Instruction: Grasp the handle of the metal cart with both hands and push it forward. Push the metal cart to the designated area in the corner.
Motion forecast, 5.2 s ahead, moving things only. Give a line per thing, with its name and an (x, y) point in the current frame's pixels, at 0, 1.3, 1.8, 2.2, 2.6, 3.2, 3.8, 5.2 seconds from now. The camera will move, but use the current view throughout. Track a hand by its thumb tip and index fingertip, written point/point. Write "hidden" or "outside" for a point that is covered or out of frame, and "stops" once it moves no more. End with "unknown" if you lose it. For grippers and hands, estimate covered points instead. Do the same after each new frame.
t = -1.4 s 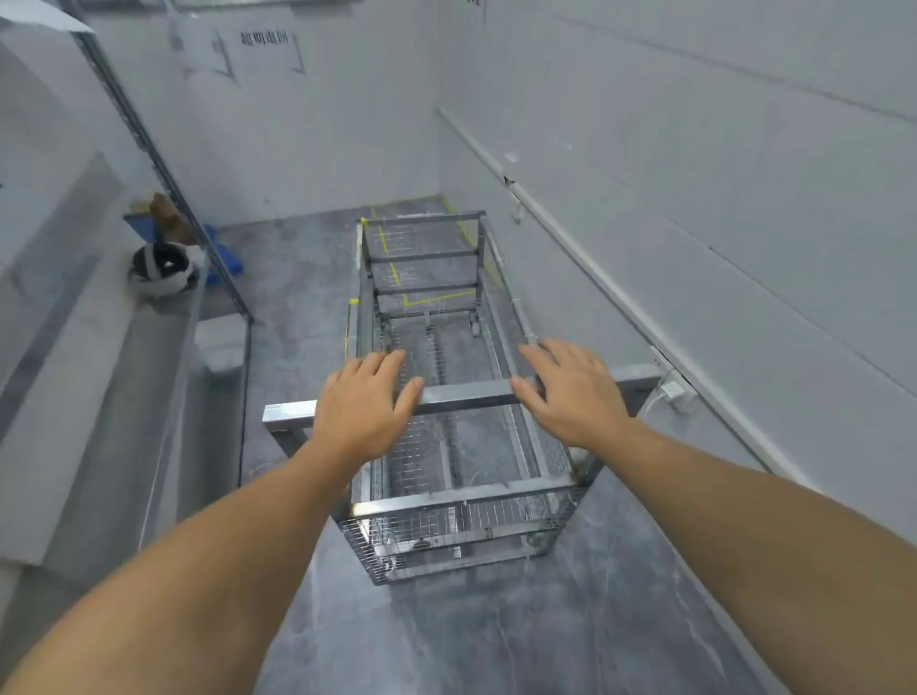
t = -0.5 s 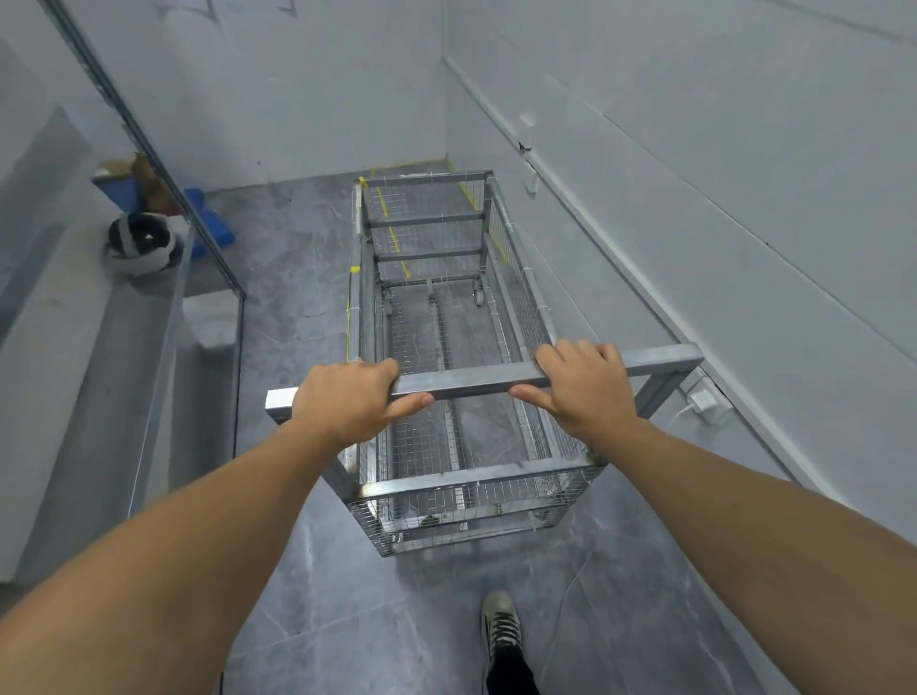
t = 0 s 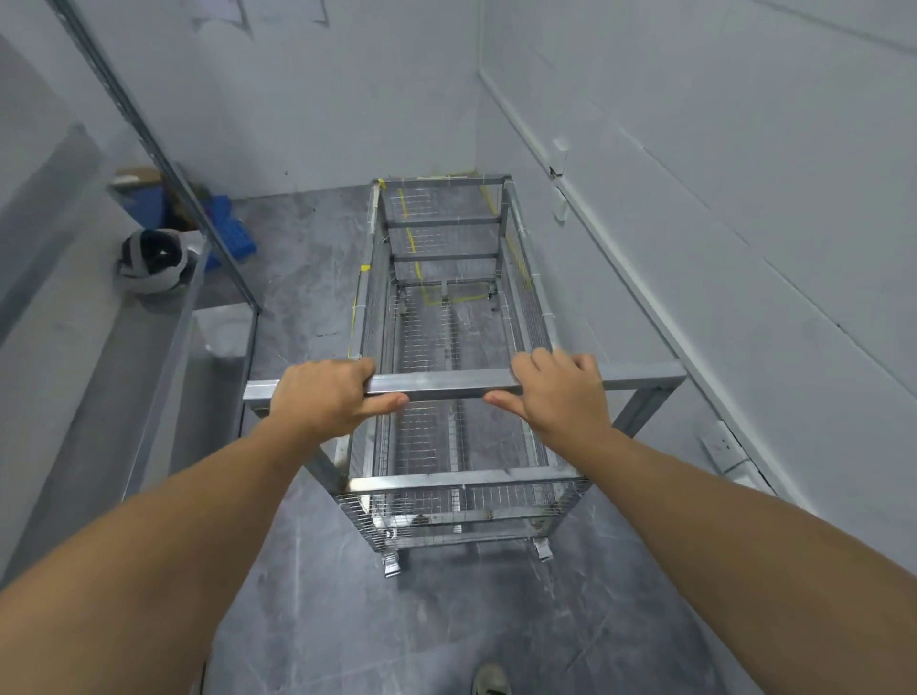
metal wire cage cart: (451, 365) (424, 144) (422, 103) (412, 74) (409, 58) (421, 62) stops
left hand: (407, 400)/(360, 388) (398, 157)/(374, 161) (401, 108)/(380, 116) (401, 81)/(382, 90) (397, 64)/(380, 72) (409, 64)/(391, 71) (396, 65)/(378, 74) (401, 63)/(384, 73)
right hand: (489, 394)/(529, 381) (430, 156)/(460, 161) (429, 113)/(455, 117) (424, 77)/(447, 89) (419, 63)/(441, 74) (431, 67)/(452, 73) (419, 65)/(440, 72) (436, 63)/(457, 71)

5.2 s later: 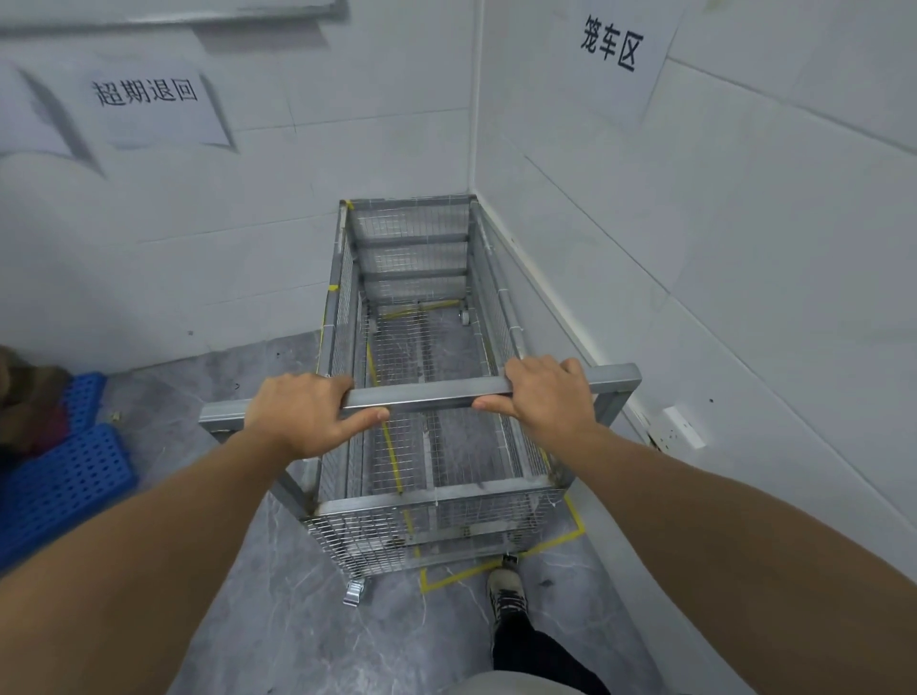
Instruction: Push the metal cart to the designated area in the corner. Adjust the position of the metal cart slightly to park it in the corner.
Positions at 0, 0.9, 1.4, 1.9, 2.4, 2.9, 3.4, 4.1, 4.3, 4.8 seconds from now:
metal wire cage cart: (423, 384) (416, 377) (399, 383) (406, 377) (411, 374) (406, 378) (383, 380) (340, 383) (340, 376) (340, 374)
left hand: (385, 411)/(340, 406) (385, 410)/(338, 407) (386, 409)/(336, 404) (385, 409)/(336, 408) (387, 408)/(341, 405) (385, 408)/(339, 406) (368, 406)/(376, 362) (279, 415)/(313, 389) (285, 412)/(316, 389) (286, 410)/(316, 386)
right hand: (475, 402)/(517, 386) (469, 402)/(517, 389) (436, 407)/(491, 389) (438, 406)/(494, 391) (437, 405)/(495, 392) (437, 408)/(494, 391) (437, 406)/(490, 386) (471, 369)/(524, 363) (465, 365)/(529, 364) (476, 369)/(531, 364)

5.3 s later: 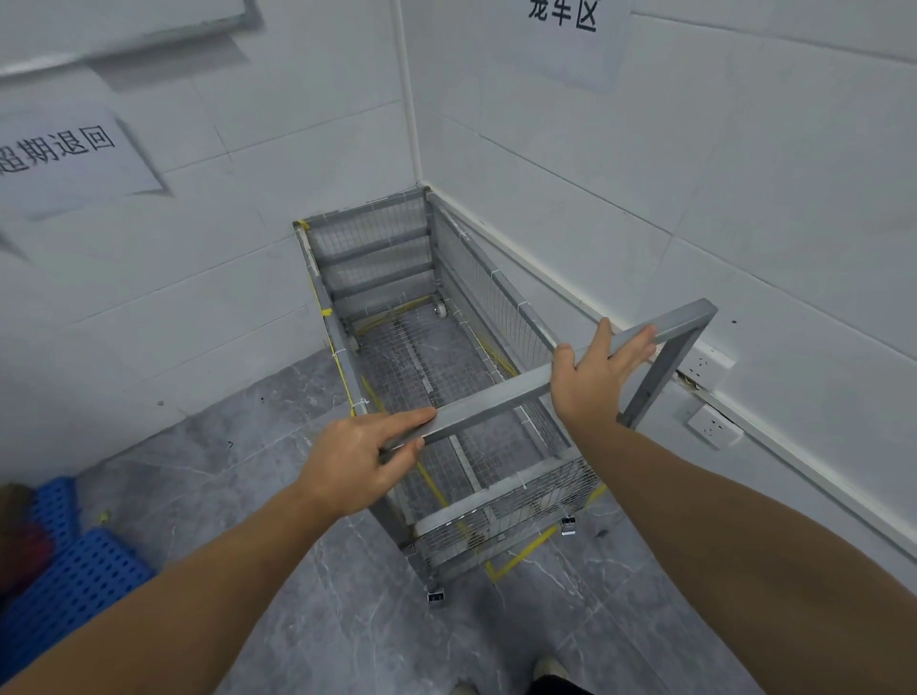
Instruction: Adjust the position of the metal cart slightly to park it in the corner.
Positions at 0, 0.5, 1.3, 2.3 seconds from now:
metal wire cage cart: (450, 390) (478, 355) (516, 325) (581, 334)
left hand: (420, 435)/(432, 406) (504, 389)/(509, 364) (561, 346)/(559, 325) (583, 338)/(551, 329)
right hand: (568, 344)/(605, 321) (624, 297)/(657, 279) (636, 266)/(673, 257) (645, 283)/(636, 282)

